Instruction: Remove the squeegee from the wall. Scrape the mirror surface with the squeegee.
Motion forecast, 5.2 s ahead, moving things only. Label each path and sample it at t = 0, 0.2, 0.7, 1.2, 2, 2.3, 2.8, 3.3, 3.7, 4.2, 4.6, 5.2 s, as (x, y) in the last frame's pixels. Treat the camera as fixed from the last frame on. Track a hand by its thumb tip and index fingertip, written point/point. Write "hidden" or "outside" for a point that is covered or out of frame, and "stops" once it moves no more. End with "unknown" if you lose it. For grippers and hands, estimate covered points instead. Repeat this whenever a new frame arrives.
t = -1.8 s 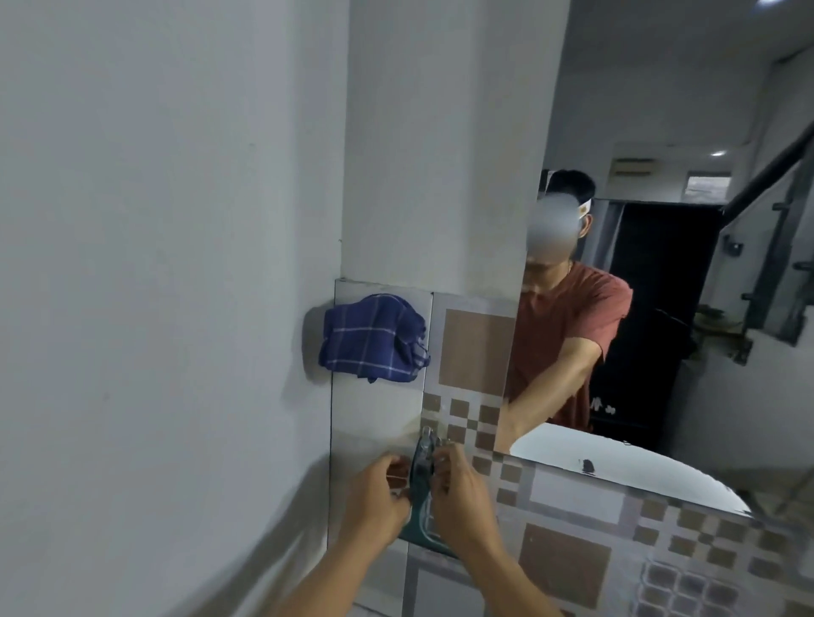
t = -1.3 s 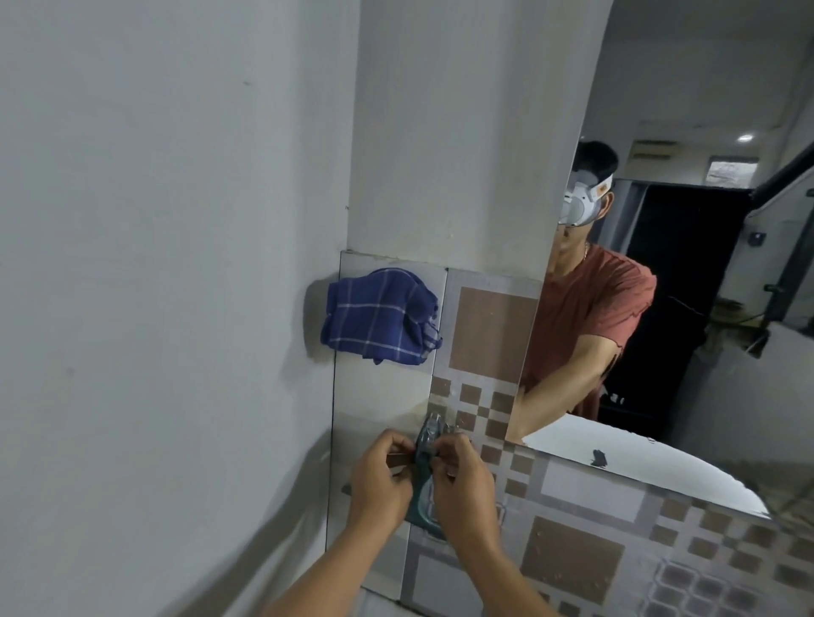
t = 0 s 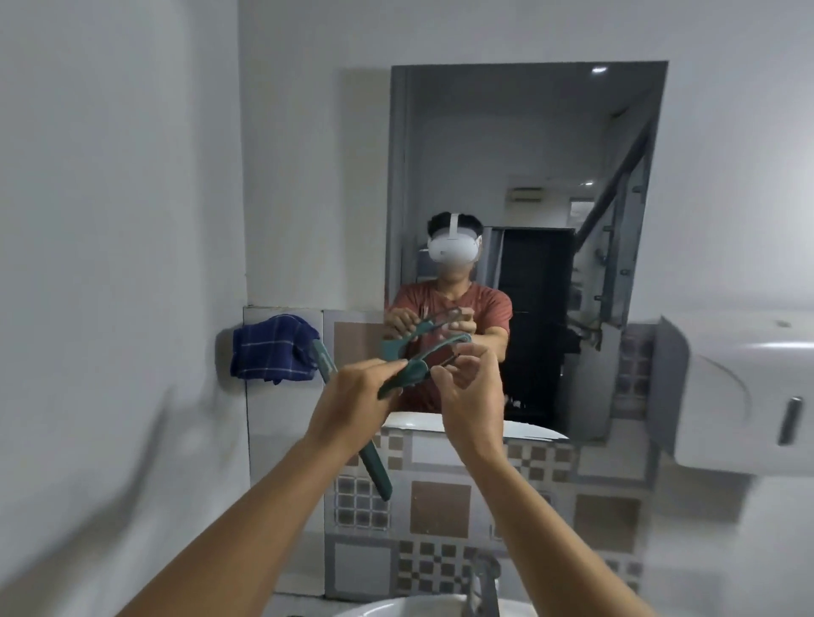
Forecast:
teal squeegee: (369, 401) (388, 376) (416, 318) (427, 194) (423, 153) (422, 148) (464, 136) (529, 130) (574, 124) (596, 137) (601, 166) (571, 212)
left hand: (398, 386)/(406, 354) (418, 367)/(432, 343) (437, 323)/(451, 311) (450, 334)/(452, 324) (457, 293)/(448, 248) (458, 281)/(448, 230) (458, 281)/(447, 228) (458, 283)/(447, 229) (457, 287)/(447, 232) (454, 291)/(446, 234) (454, 289)/(445, 234) (430, 337)/(425, 279)
right hand: (437, 367)/(455, 349) (447, 373)/(458, 326) (471, 336)/(473, 298) (476, 208)/(464, 182) (462, 147)/(444, 131) (459, 141)/(439, 123) (505, 144)/(488, 120) (571, 148)/(557, 124) (617, 142)/(607, 117) (631, 164)/(622, 139) (614, 206)/(613, 180) (543, 244)/(558, 235)

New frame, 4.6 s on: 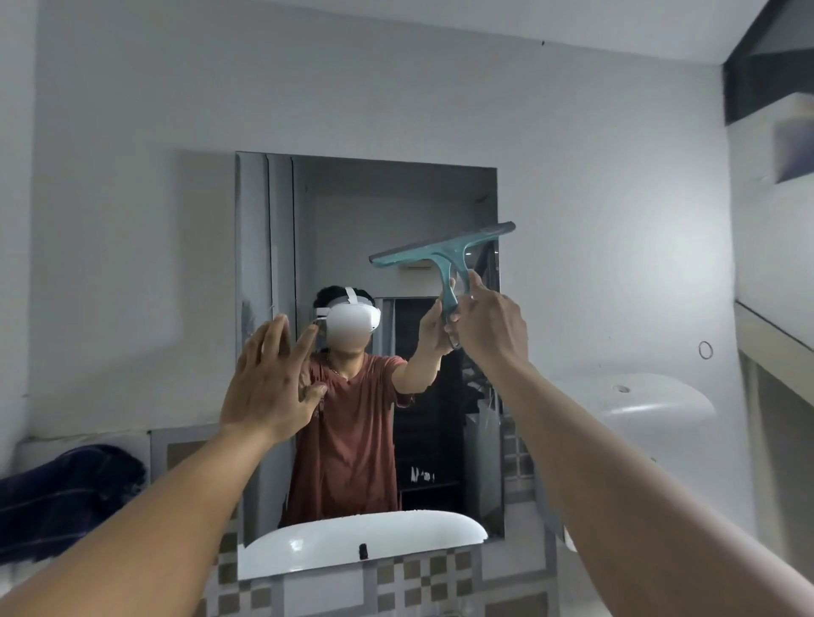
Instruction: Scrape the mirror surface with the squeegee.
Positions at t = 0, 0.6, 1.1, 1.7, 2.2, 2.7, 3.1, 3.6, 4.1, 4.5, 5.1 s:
teal squeegee: (453, 256) (431, 299) (393, 307) (348, 306) (320, 309) (346, 315) (367, 317) (413, 315) (429, 314) (446, 321) (444, 359)
left hand: (322, 386)/(307, 324) (295, 448)/(286, 378) (291, 474)/(286, 395) (296, 474)/(274, 398) (292, 475)/(271, 402) (293, 476)/(270, 402) (287, 402)/(279, 372) (300, 352)/(300, 300) (306, 354)/(308, 297) (304, 355)/(307, 297) (295, 355)/(305, 302)
right hand: (470, 291)/(467, 267) (409, 333)/(424, 321) (353, 333)/(400, 323) (313, 348)/(357, 318) (333, 356)/(344, 318) (387, 335)/(373, 302) (410, 331)/(393, 303) (459, 332)/(441, 302) (471, 331)/(457, 302) (481, 347)/(472, 324) (456, 398)/(463, 371)

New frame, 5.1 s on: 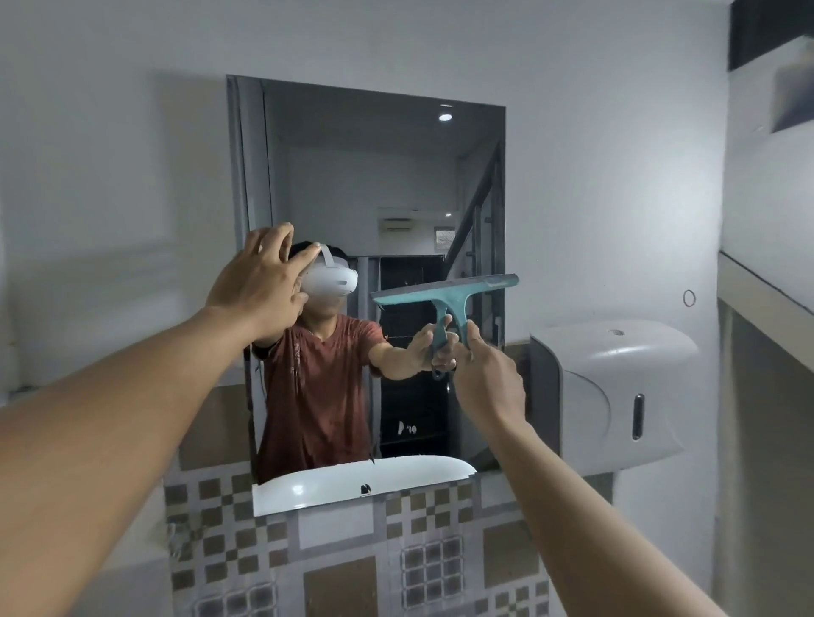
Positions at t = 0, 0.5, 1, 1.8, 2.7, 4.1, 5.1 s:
teal squeegee: (454, 303) (447, 338) (400, 363) (345, 371) (319, 383) (438, 367) (464, 397)
left hand: (303, 300)/(311, 246) (294, 284)/(300, 241) (290, 276)/(297, 233) (285, 275)/(297, 228) (286, 278)/(295, 231) (316, 368)/(320, 301) (306, 361)/(315, 301)
right hand: (466, 340)/(471, 315) (443, 377)/(458, 353) (372, 391)/(393, 379) (314, 410)/(359, 379) (341, 423)/(342, 383) (475, 396)/(463, 360) (476, 444)/(478, 427)

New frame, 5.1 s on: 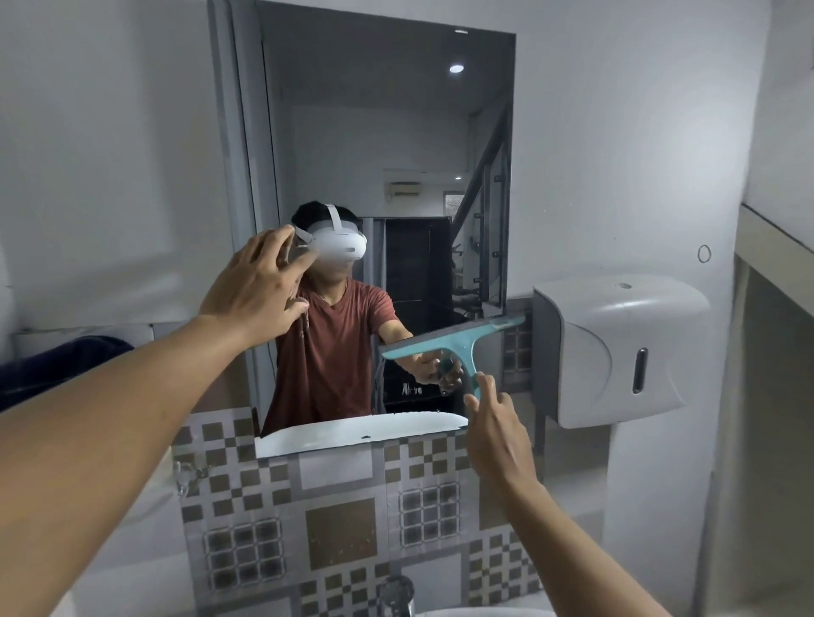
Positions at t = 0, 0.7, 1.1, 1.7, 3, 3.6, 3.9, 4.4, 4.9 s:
teal squeegee: (462, 349) (429, 379) (378, 378) (329, 377) (449, 362) (458, 392) (456, 403) (437, 427) (409, 434)
left hand: (302, 309)/(310, 248) (291, 296)/(301, 240) (280, 286)/(296, 236) (277, 283)/(290, 233) (288, 302)/(293, 248) (292, 294)/(303, 231) (291, 292)/(302, 233) (292, 296)/(302, 234) (286, 280)/(295, 224)
right hand: (473, 393)/(476, 378) (392, 431)/(432, 395) (342, 439)/(383, 399) (344, 448)/(350, 393) (479, 402)/(480, 369) (465, 435)/(477, 405) (452, 446)/(466, 421) (410, 464)/(420, 450) (370, 458)/(382, 452)

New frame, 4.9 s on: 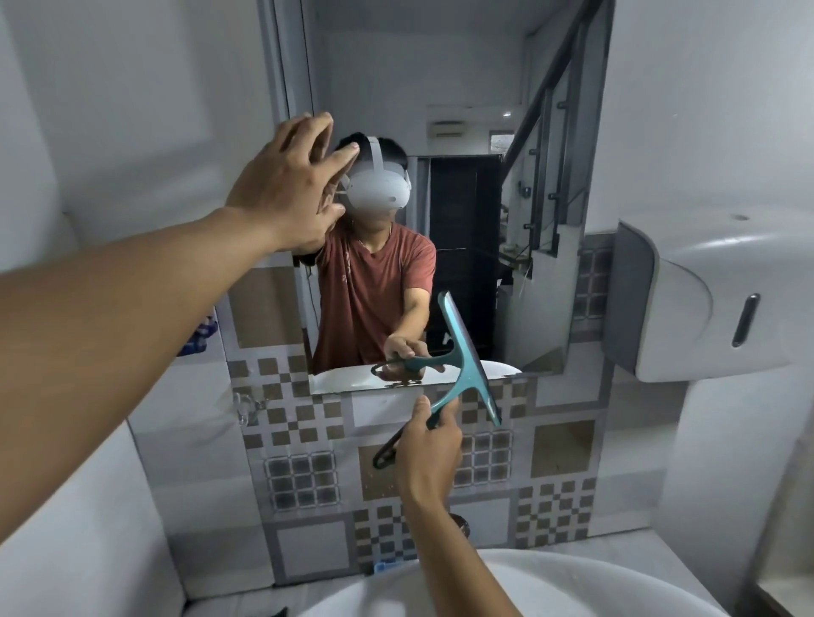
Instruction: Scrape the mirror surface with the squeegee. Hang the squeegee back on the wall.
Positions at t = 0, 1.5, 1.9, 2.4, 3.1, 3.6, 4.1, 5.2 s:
teal squeegee: (466, 379) (368, 374) (369, 397) (369, 413) (368, 428) (357, 466) (383, 478) (223, 559)
left hand: (338, 208)/(346, 142) (336, 211)/(343, 145) (334, 211)/(342, 144) (348, 255)/(339, 189) (349, 265)/(344, 198) (350, 281)/(349, 222) (413, 458)/(427, 436) (313, 412)/(320, 382)
right hand: (425, 401)/(437, 395) (354, 427)/(383, 388) (377, 449)/(397, 408) (373, 465)/(394, 425) (369, 477)/(385, 446) (374, 502)/(376, 497) (442, 485)/(443, 462) (336, 357)/(340, 296)

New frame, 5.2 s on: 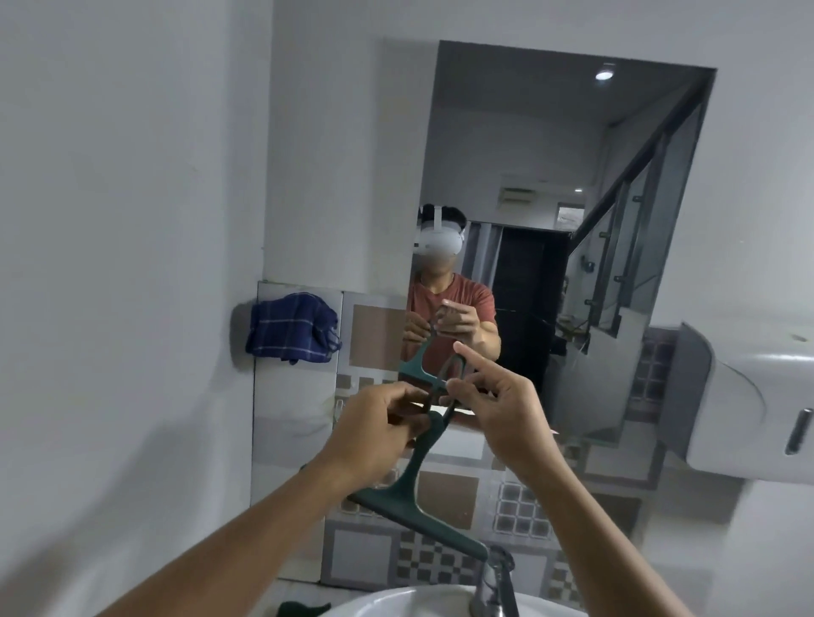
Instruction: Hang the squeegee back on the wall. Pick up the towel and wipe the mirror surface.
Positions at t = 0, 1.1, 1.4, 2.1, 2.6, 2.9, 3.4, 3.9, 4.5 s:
teal squeegee: (407, 485) (327, 458) (331, 465) (330, 444) stops
blue plaid towel: (294, 327) (294, 327) (294, 327) (294, 327) (299, 328) (300, 329) (302, 332) (302, 337) (325, 321)
left hand: (425, 421)/(435, 400) (331, 428)/(338, 394) (334, 442)/(341, 411) (316, 431)/(321, 404) (297, 291)/(301, 282) (290, 301)/(301, 287) (294, 305)/(303, 301) (299, 308)/(302, 279) (334, 284)/(330, 274)
right hand: (452, 385)/(458, 342) (348, 422)/(346, 389) (350, 436)/(346, 402) (350, 418)/(343, 394) (330, 302)/(327, 292) (323, 308)/(323, 314) (319, 314)/(320, 312) (320, 310)/(318, 290) (352, 289)/(357, 276)

